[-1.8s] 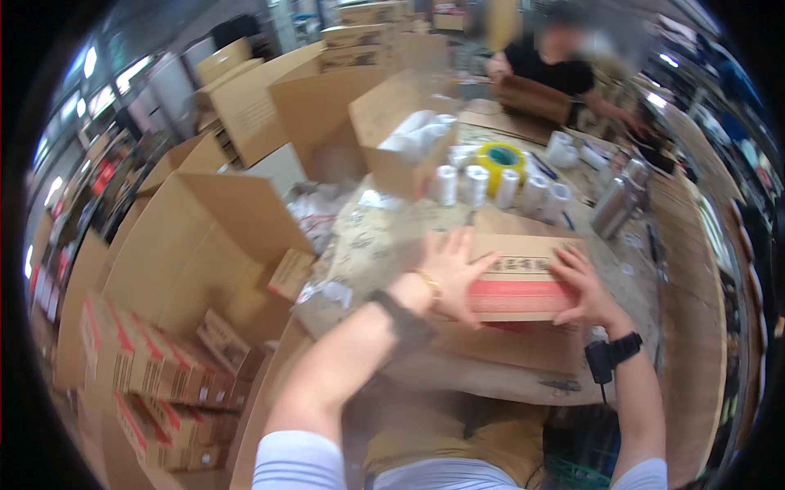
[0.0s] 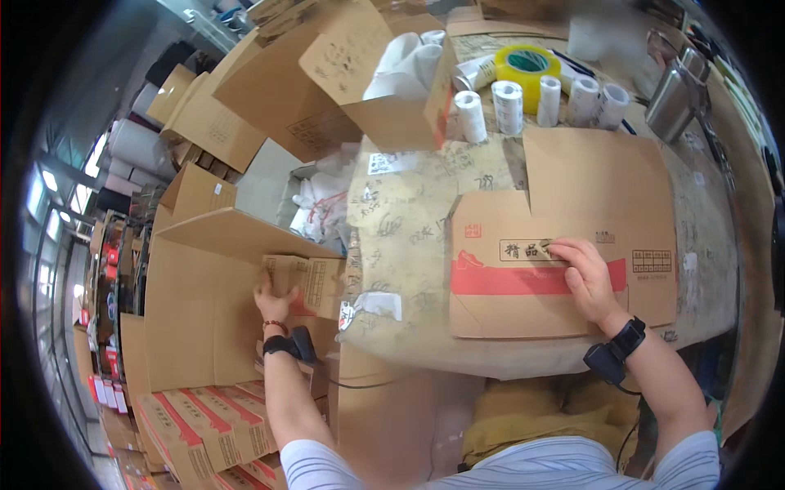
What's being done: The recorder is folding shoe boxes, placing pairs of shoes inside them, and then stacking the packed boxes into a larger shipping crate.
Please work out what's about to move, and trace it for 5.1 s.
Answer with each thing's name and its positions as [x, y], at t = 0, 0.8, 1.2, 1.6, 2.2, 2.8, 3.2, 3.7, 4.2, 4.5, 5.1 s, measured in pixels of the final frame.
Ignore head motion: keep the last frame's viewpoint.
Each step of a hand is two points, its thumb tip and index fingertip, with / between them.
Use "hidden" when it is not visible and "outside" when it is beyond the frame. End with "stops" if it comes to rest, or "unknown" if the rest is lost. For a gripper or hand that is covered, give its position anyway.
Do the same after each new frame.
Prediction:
shoe box with landscape print: hidden hidden hidden hidden [588, 486] [589, 487] [590, 462] [597, 456] [629, 486] [713, 446] [621, 250]
left hand: [295, 289]/[266, 271] [466, 283]/[449, 255] [468, 293]/[453, 263] [493, 290]/[480, 258] [629, 401]/[642, 390] [659, 411]/[675, 402] [650, 423]/[666, 411] [636, 424]/[651, 409] [646, 433]/[662, 418] [613, 443]/[626, 427] [515, 316]/[484, 284]
right hand: [566, 268]/[556, 250] [637, 266]/[633, 241] [631, 308]/[654, 272] [657, 385]/[665, 367] [561, 469]/[562, 467] [565, 476]/[585, 461] [563, 465]/[571, 461] [587, 483]/[587, 482] outside unknown

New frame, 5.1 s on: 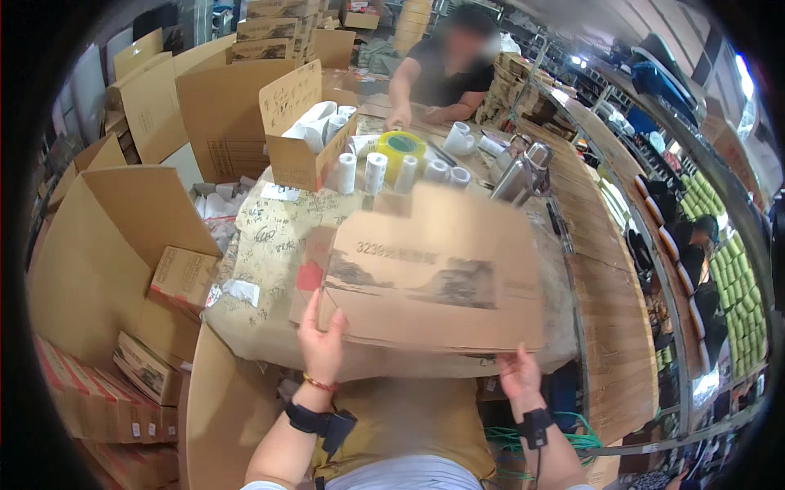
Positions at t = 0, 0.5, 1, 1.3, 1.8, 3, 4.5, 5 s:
shoe box with landscape print: [432, 276] [426, 280] [442, 269] [500, 268] [451, 238] [455, 250] [471, 238] [470, 226]
flat shoe box blanks with landscape print: [432, 345] [412, 348] [449, 330] stops
black shoe with orange sole: [689, 269] [689, 269] [689, 269] [689, 269] [689, 269] [689, 269] [713, 250] [531, 275]
black shoe with orange sole: [703, 312] [703, 312] [703, 312] [703, 312] [703, 312] [703, 312] [707, 258] [590, 282]
left hand: [340, 313]/[319, 290] [319, 318]/[306, 294] [349, 314]/[314, 272] [414, 337]/[389, 230] [364, 186]/[370, 183] [398, 241]/[395, 193] [415, 271]/[433, 228] [502, 303]/[503, 274]
right hand: [521, 342]/[516, 336] [484, 351]/[506, 324] [494, 345]/[519, 315] [564, 325]/[557, 304] [486, 225]/[480, 222] [502, 247]/[505, 214] [696, 270]/[694, 282] [575, 301]/[557, 294]

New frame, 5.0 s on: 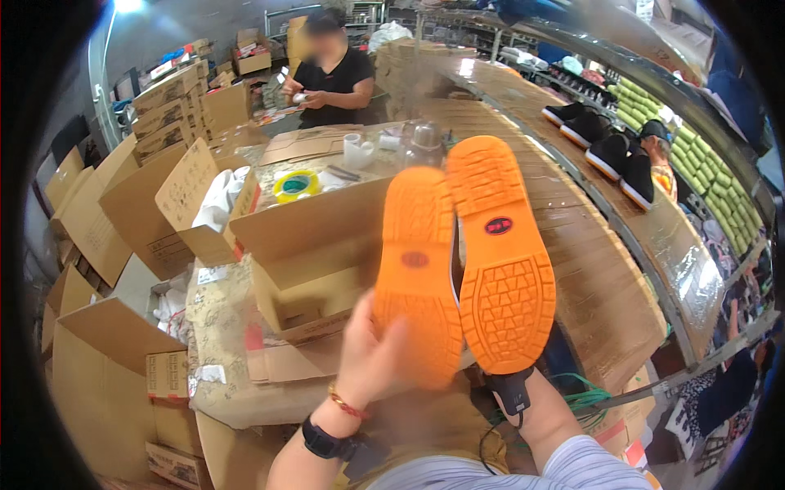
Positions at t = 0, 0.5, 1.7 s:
shoe box with landscape print: [319, 263] [319, 263] [336, 294]
black shoe with orange sole: [417, 279] [362, 308] hidden
black shoe with orange sole: [500, 255] [448, 268] hidden
left hand: [401, 317]/[397, 285] [334, 331]/[345, 306] [318, 336]/[309, 281]
right hand: [491, 282]/[468, 281] [443, 279]/[418, 277] [419, 302]/[380, 251]

